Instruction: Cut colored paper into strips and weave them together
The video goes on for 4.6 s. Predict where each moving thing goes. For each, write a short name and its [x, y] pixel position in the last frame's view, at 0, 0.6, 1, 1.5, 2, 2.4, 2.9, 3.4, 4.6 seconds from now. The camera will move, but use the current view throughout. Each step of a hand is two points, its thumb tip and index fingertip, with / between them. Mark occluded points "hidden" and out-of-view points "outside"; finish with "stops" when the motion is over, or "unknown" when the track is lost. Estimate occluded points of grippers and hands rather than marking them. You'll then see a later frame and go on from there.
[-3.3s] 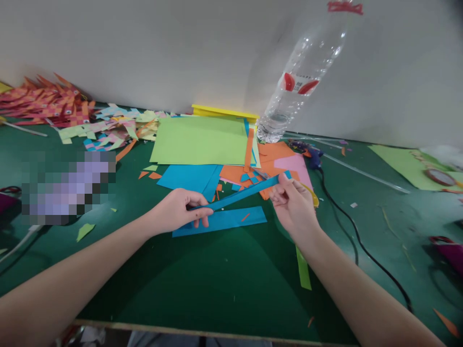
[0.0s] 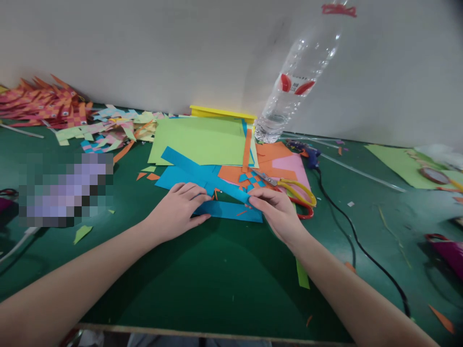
narrow blue paper strip: [208, 177] [215, 169] [243, 146] [208, 215] [205, 210] [198, 209] [187, 204] [182, 210] [189, 214]
wide blue paper strip: [219, 209] [221, 212] [218, 204] [181, 174] stops
red and yellow scissors: [284, 189] [284, 189] [284, 189] [284, 189] [284, 189] [282, 189] [281, 186] [276, 196] [268, 212]
left hand: [208, 214]/[210, 202] [207, 214]/[212, 202] [201, 196]/[207, 197] [163, 161]/[170, 157] [217, 224]/[229, 215] [217, 227]/[224, 218] [205, 208]/[221, 214] [208, 201]/[217, 197] [204, 209]/[225, 211]
right hand: [248, 198]/[247, 201] [252, 195]/[250, 198] [269, 184]/[265, 187] [237, 209]/[233, 207] [267, 181]/[267, 173] [284, 190]/[285, 185] [283, 192]/[287, 184] [278, 207]/[279, 188] [279, 223]/[265, 203]

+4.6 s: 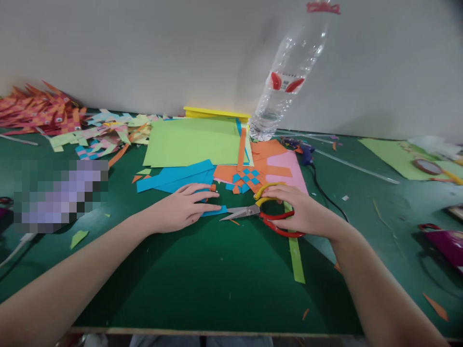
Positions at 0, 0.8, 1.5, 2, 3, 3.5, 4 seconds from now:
narrow blue paper strip: [184, 214] [184, 215] [183, 216] [195, 229] [194, 219] [196, 222] [197, 227]
red and yellow scissors: [261, 209] [259, 209] [251, 216] [269, 204] [273, 203] [266, 207] [260, 213]
left hand: [200, 209]/[220, 210] [193, 205]/[219, 210] [190, 204]/[219, 210] [209, 208]/[221, 198] [210, 211]/[217, 195] [211, 214]/[224, 204] [210, 219]/[225, 211]
right hand: [273, 220]/[259, 200] [268, 218]/[257, 201] [261, 227]/[252, 210] [279, 218]/[267, 195] [278, 213]/[271, 197] [274, 220]/[263, 201] [272, 222]/[258, 203]

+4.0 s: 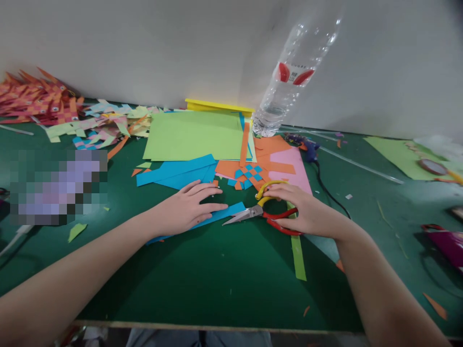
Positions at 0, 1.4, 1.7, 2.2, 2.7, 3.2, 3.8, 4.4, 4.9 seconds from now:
red and yellow scissors: [263, 210] [259, 213] [255, 215] [254, 223] [269, 211] [267, 214] [266, 213] [259, 214] [257, 215]
left hand: [211, 215]/[227, 207] [207, 214]/[226, 211] [207, 214]/[226, 211] [209, 213]/[226, 208] [211, 203]/[223, 199] [211, 216]/[223, 203] [211, 214]/[224, 203] [212, 212]/[222, 201] [212, 215]/[219, 210]
right hand: [275, 219]/[261, 200] [268, 223]/[257, 208] [266, 227]/[255, 208] [264, 231]/[256, 215] [277, 225]/[268, 206] [276, 227]/[265, 207] [275, 226]/[265, 207] [269, 227]/[259, 207] [268, 228]/[257, 206]

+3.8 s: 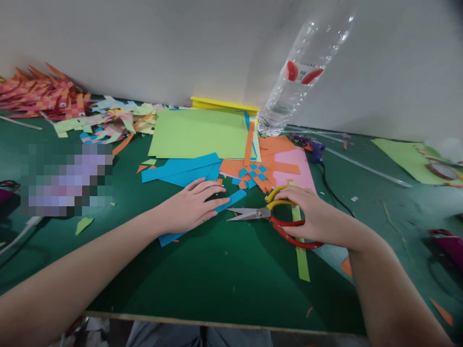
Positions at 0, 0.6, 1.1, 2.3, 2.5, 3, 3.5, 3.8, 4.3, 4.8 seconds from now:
red and yellow scissors: [271, 213] [264, 213] [262, 214] [264, 214] [262, 214] [258, 211] [258, 211] [254, 214] [252, 215] [247, 216]
left hand: [216, 212]/[228, 202] [217, 210]/[227, 199] [217, 213]/[224, 208] [213, 213]/[225, 206] [213, 212]/[226, 206] [206, 206]/[228, 207] stops
right hand: [280, 226]/[270, 207] [274, 227]/[264, 206] [273, 228]/[262, 206] [276, 227]/[264, 206] [274, 227]/[261, 205] [268, 222]/[257, 201] [268, 222]/[258, 202] [265, 226]/[255, 207] [262, 225]/[253, 207] [256, 227]/[249, 208]

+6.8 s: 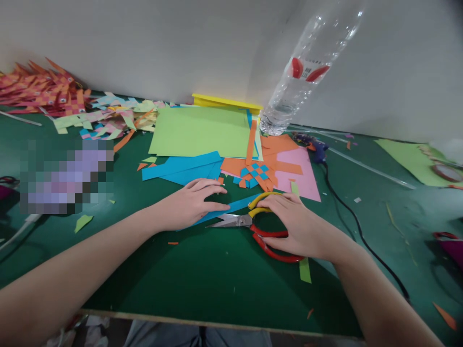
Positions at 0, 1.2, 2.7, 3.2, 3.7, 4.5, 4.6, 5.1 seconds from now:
red and yellow scissors: [252, 221] [252, 221] [246, 217] [243, 219] [241, 222] [236, 224] stops
right hand: [262, 235]/[254, 214] [265, 233]/[255, 216] [255, 231]/[249, 209] [252, 232]/[246, 211] [250, 233]/[242, 214] [248, 237]/[237, 217] stops

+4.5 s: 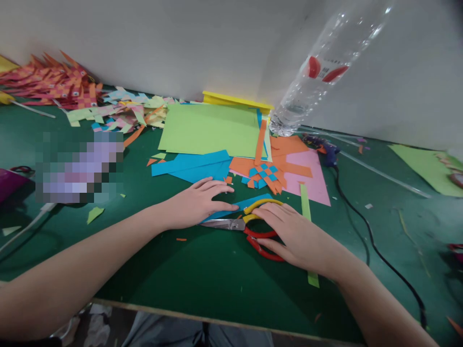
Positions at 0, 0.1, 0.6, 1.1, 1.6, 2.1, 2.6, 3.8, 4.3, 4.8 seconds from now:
red and yellow scissors: [246, 225] [246, 225] [244, 227] [242, 227] [241, 229] [237, 229] [238, 233] [239, 233] [237, 233] [238, 237]
right hand: [258, 238]/[247, 218] [258, 239]/[248, 218] [255, 239]/[248, 219] [252, 240]/[246, 220] [251, 243]/[245, 222] [249, 243]/[241, 221] [249, 245]/[240, 225] [249, 247]/[244, 227] [247, 248]/[242, 225] [250, 254]/[245, 232]

